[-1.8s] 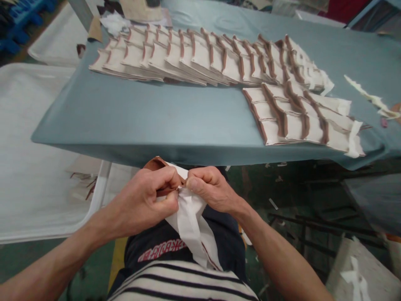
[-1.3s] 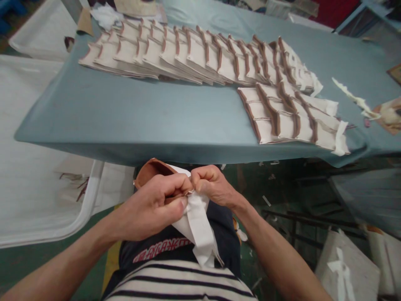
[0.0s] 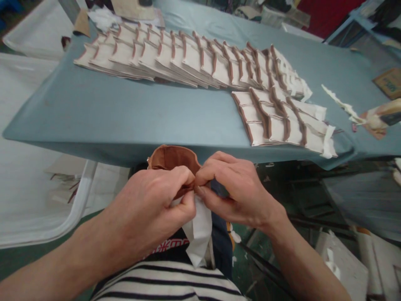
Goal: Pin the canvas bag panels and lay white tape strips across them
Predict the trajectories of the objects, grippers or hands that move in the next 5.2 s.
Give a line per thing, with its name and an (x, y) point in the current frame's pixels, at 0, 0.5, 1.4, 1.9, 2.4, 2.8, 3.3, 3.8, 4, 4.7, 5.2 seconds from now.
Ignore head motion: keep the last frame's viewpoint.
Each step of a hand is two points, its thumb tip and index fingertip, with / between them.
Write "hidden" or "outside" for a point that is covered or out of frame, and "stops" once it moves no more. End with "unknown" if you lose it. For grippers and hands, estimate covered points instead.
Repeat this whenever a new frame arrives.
cream canvas bag with brown lining: (177, 167) (177, 173) (182, 196) (179, 204) (177, 205) (179, 203) (183, 216) (181, 231) (181, 227) (182, 232) (171, 216)
white tape strip: (199, 230) (198, 228) (190, 221) (186, 220) (182, 222) (179, 228) (170, 233) (161, 239) (162, 231) (169, 236) (176, 235)
left hand: (180, 190)/(179, 204) (186, 186)/(185, 196) (176, 188)/(183, 194) (187, 182)/(164, 199) (185, 189)/(168, 206) (172, 200)/(161, 212) (180, 193)/(157, 211) (183, 216)/(149, 217) (177, 207)/(154, 210) (164, 203)/(148, 216) (169, 196)/(150, 217)
right hand: (198, 184)/(198, 195) (194, 176)/(200, 185) (189, 190)/(196, 192) (186, 196)/(194, 199) (190, 194)/(195, 201) (188, 203)/(195, 208) (172, 195)/(189, 204) (176, 216)/(183, 214) (176, 207)/(183, 208) (158, 203)/(189, 212) (169, 206)/(188, 214)

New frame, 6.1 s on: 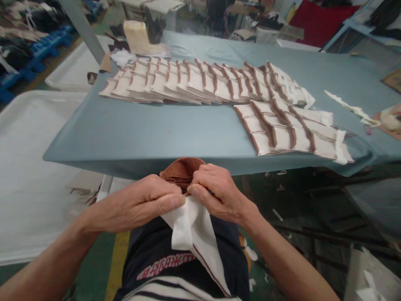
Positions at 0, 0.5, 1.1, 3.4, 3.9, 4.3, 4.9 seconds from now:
cream canvas bag with brown lining: (194, 217) (175, 193) (187, 183) hidden hidden hidden hidden
white tape strip: (182, 227) (187, 191) (194, 189) hidden hidden hidden hidden
left hand: (182, 197)/(157, 208) (176, 170)/(165, 189) (179, 169)/(174, 187) unknown
right hand: (188, 187)/(196, 201) (199, 195)/(203, 207) (195, 190)/(196, 206) unknown

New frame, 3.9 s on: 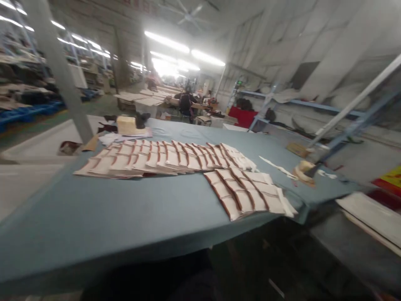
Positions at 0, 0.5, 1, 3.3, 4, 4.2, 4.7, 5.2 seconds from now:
cream canvas bag with brown lining: (227, 196) (227, 196) (227, 196) (178, 273) outside outside outside outside

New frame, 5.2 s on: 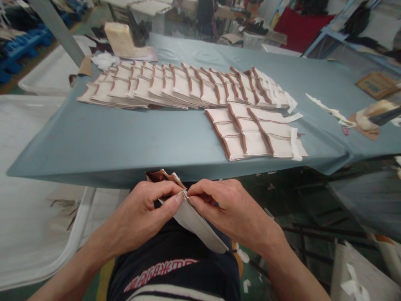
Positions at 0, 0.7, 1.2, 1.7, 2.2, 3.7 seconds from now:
cream canvas bag with brown lining: (189, 216) (184, 214) (182, 216) (185, 214) (182, 205) (176, 204)
left hand: (181, 193)/(187, 209) (176, 195)/(185, 206) (175, 199)/(185, 210) (181, 200)/(190, 209) (185, 205)/(184, 222) (181, 198)/(183, 213)
right hand: (191, 198)/(189, 204) (187, 196)/(190, 202) (186, 200)/(189, 205) (188, 198)/(187, 203) (193, 198)/(193, 207) (185, 207)/(186, 205)

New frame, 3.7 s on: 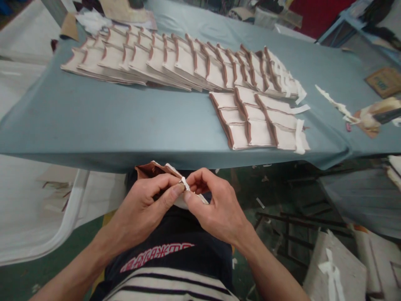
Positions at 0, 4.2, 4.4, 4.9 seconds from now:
cream canvas bag with brown lining: (177, 191) (216, 183) (202, 182) (187, 187)
white tape strip: (300, 136) (262, 145) (224, 162) (211, 184)
left hand: (183, 185)/(184, 199) (209, 168)/(201, 185) (197, 176)/(200, 185) (187, 184)/(196, 191)
right hand: (187, 194)/(187, 192) (239, 146)/(237, 159) (215, 164)/(216, 176) (199, 182)/(204, 193)

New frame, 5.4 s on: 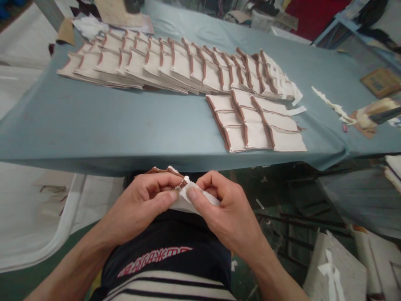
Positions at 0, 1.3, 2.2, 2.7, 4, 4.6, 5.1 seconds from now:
cream canvas bag with brown lining: (179, 194) (176, 187) (196, 208) (187, 195) (168, 208) (181, 201) (175, 199)
white tape strip: (197, 195) (201, 193) (198, 205) (198, 198) (181, 240) (181, 234) (186, 237)
left hand: (180, 195)/(191, 197) (185, 191)/(191, 195) (192, 188)/(186, 203) (196, 189)/(191, 197) (169, 202)/(170, 212) (163, 210)/(189, 210) (177, 215)/(181, 204)
right hand: (189, 189)/(198, 200) (190, 185)/(198, 196) (191, 182)/(199, 201) (197, 205)/(208, 226) (152, 217)/(191, 202) (180, 180)/(191, 218) (181, 204)/(197, 216)

